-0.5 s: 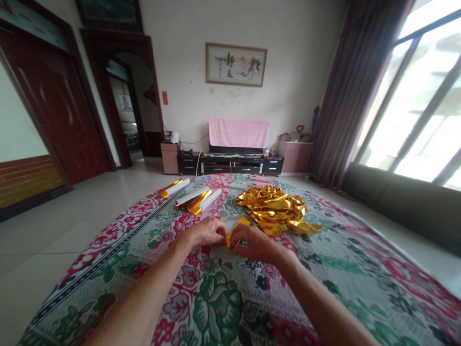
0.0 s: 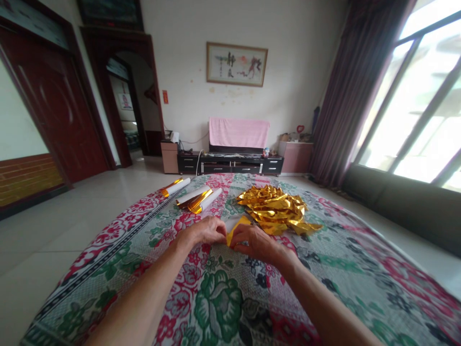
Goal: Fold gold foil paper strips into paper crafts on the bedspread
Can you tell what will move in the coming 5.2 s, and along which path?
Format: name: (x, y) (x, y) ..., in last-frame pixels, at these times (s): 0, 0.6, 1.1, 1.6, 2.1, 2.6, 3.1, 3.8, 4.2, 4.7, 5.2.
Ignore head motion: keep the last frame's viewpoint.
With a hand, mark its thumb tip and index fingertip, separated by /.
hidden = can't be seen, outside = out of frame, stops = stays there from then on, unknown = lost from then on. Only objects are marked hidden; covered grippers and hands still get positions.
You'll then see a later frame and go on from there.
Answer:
right hand: (235, 246)/(231, 250) (238, 241)/(230, 242) (235, 244)/(230, 247) (237, 246)/(231, 249) (236, 244)/(233, 247) (235, 235)/(234, 242) (236, 235)/(234, 240) (234, 235)/(236, 239) (234, 235)/(235, 239) (236, 234)/(235, 239) (236, 235)/(231, 236)

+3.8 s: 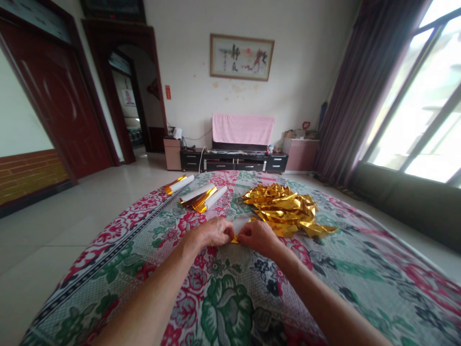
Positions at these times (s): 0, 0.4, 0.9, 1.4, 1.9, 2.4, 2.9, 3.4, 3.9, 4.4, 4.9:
left hand: (227, 239)/(233, 240) (230, 237)/(231, 241) (231, 239)/(233, 241) (231, 239)/(232, 241) (229, 238)/(233, 241) (232, 241)/(233, 241) (232, 242)/(233, 240) (231, 242)/(233, 241) (238, 240)/(233, 240) (231, 235)/(235, 236) (231, 231)/(233, 234)

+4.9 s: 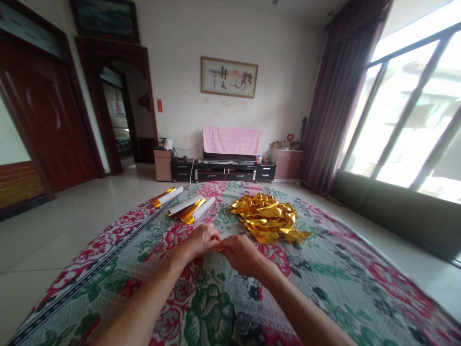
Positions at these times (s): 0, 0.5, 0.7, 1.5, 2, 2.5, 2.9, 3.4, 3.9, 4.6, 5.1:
gold foil paper sheet: (222, 242) (227, 244) (226, 243) (230, 241) (229, 236) stops
left hand: (218, 240)/(219, 244) (216, 236)/(218, 239) (216, 236)/(219, 240) (226, 248)/(229, 249) (222, 247)/(226, 249) (226, 243)/(227, 245) (225, 248)/(230, 250) (225, 247)/(231, 249) (229, 241)/(228, 243) stops
right hand: (226, 246)/(221, 254) (238, 239)/(233, 242) (237, 246)/(233, 247) (240, 254)/(233, 253) (234, 248)/(232, 250) (234, 252)/(232, 249) (239, 246)/(232, 249) (238, 244)/(233, 246) (239, 244)/(234, 244) (242, 245)/(233, 243) (242, 241)/(234, 238)

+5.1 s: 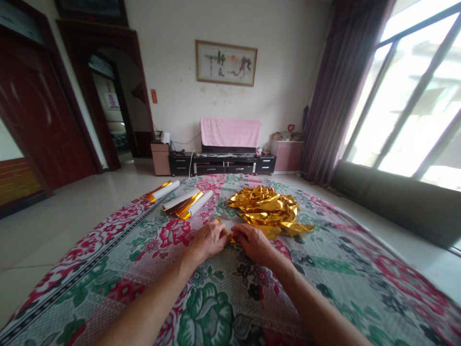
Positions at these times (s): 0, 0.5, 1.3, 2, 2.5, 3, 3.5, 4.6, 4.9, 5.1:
left hand: (227, 235)/(224, 238) (228, 234)/(225, 237) (225, 234)/(224, 235) (226, 236)/(227, 237) (220, 235)/(226, 237) (224, 237)/(227, 237) (208, 227)/(220, 222) (208, 232)/(213, 232) (209, 232)/(214, 234) (211, 229)/(216, 230)
right hand: (241, 236)/(232, 233) (236, 240)/(232, 233) (237, 240)/(232, 234) (235, 240)/(228, 242) (234, 239)/(229, 243) (234, 240)/(230, 243) (233, 239)/(231, 245) (236, 237)/(233, 240) (236, 236)/(234, 240) (236, 232)/(234, 235)

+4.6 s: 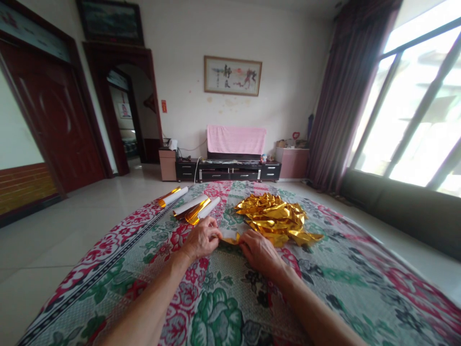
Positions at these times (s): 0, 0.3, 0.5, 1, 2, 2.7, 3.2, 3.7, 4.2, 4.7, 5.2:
left hand: (216, 238)/(221, 238) (218, 238)/(222, 240) (220, 235)/(224, 236) (220, 231)/(224, 225) (221, 233)/(223, 234) (221, 234)/(224, 235) (224, 239)/(224, 240) (225, 234)/(222, 239) (224, 227)/(224, 233) stops
right hand: (244, 244)/(241, 247) (244, 243)/(242, 247) (244, 239)/(241, 242) (243, 235)/(241, 237) (242, 235)/(240, 238) (242, 237)/(238, 241) (242, 241)/(238, 242) (239, 238)/(239, 243) (243, 231)/(242, 236) (244, 228)/(238, 231) (246, 226)/(239, 228)

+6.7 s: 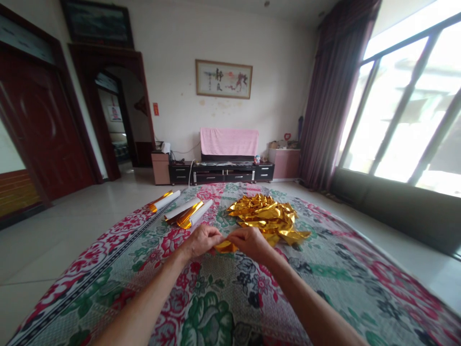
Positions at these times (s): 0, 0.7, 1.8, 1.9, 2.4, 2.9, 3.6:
gold foil paper sheet: (225, 245) (227, 244) (227, 232) (228, 227) (222, 232) (225, 232) (228, 229)
left hand: (225, 238)/(224, 243) (220, 236)/(219, 239) (213, 228)/(215, 219) (216, 226)/(215, 220) (219, 222)/(219, 220) (221, 229)/(223, 228) (222, 229)/(224, 226)
right hand: (233, 238)/(239, 249) (233, 239)/(230, 247) (236, 236)/(227, 227) (238, 232)/(227, 223) (233, 234)/(222, 228) (241, 237)/(225, 227) (236, 229)/(234, 221)

